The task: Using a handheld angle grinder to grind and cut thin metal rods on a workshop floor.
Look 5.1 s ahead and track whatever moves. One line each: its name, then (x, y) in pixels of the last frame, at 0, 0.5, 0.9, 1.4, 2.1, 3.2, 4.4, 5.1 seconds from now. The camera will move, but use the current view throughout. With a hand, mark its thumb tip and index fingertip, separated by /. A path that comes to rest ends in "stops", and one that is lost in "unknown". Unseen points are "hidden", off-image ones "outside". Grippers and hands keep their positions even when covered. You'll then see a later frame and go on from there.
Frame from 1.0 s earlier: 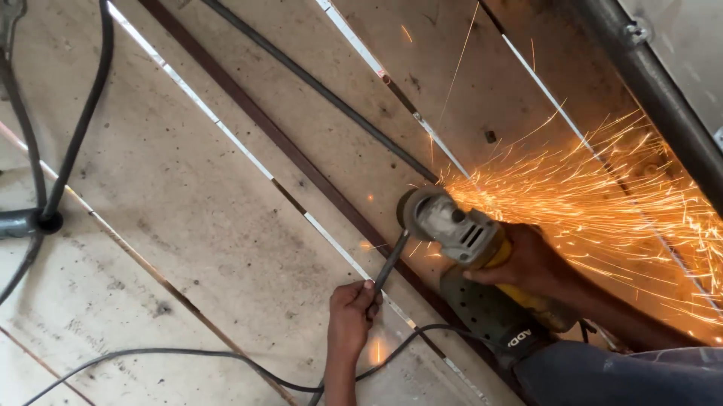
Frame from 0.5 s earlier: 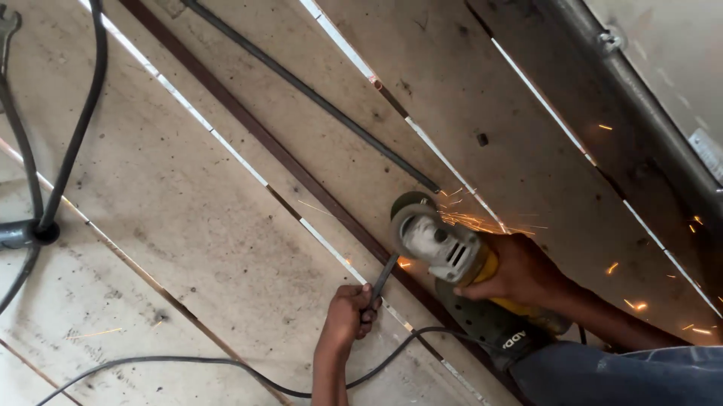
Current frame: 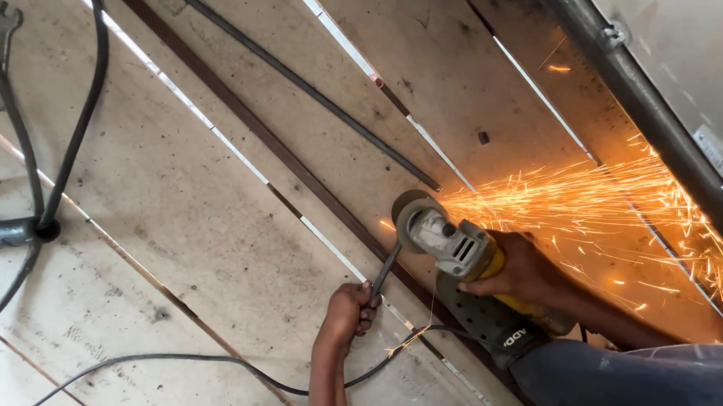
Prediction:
yellow angle grinder: (474, 257) (471, 259) (480, 254) (472, 268) (500, 233) (521, 237) (538, 233) (513, 235)
left hand: (368, 280)/(369, 300) (367, 280)/(371, 304) (370, 282)/(374, 305) (375, 282)/(383, 311) (383, 288)/(381, 291) (377, 286)/(383, 295) (373, 286)/(365, 275) (384, 284)/(388, 294)
right hand: (462, 289)/(461, 252) (466, 299)/(459, 244) (470, 294)/(468, 256) (471, 295)/(472, 248) (483, 281)/(483, 246) (499, 262)/(516, 234) (520, 257)/(531, 235) (497, 270)/(510, 244)

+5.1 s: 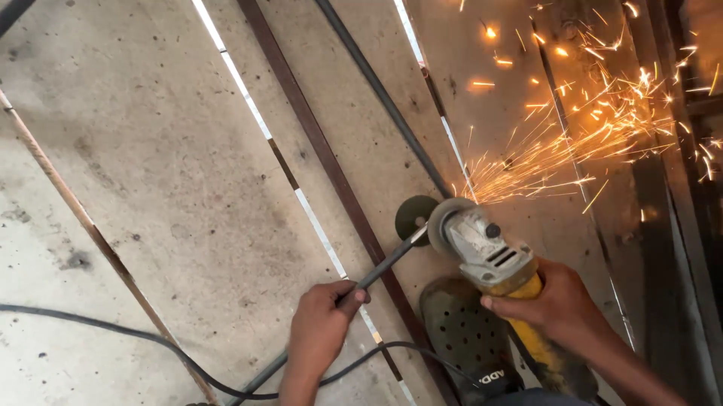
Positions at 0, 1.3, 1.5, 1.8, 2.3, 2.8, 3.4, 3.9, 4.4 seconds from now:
yellow angle grinder: (508, 274) (517, 277) (513, 276) (530, 286) (523, 281) (519, 279) (541, 281) (524, 283) (519, 282)
left hand: (365, 293)/(364, 304) (364, 293)/(362, 303) (367, 296)/(362, 302) (352, 289)/(346, 279) (363, 290)/(368, 317) (360, 288)/(355, 311) (354, 283)/(353, 301) (364, 289)/(366, 312) (366, 288)/(364, 311)
right hand: (486, 306)/(501, 283) (497, 307)/(511, 292) (491, 307)/(508, 291) (506, 315)/(526, 292) (499, 312)/(519, 293) (493, 311)/(513, 293) (513, 309)/(525, 288) (497, 314)/(517, 293) (497, 313)/(508, 293)

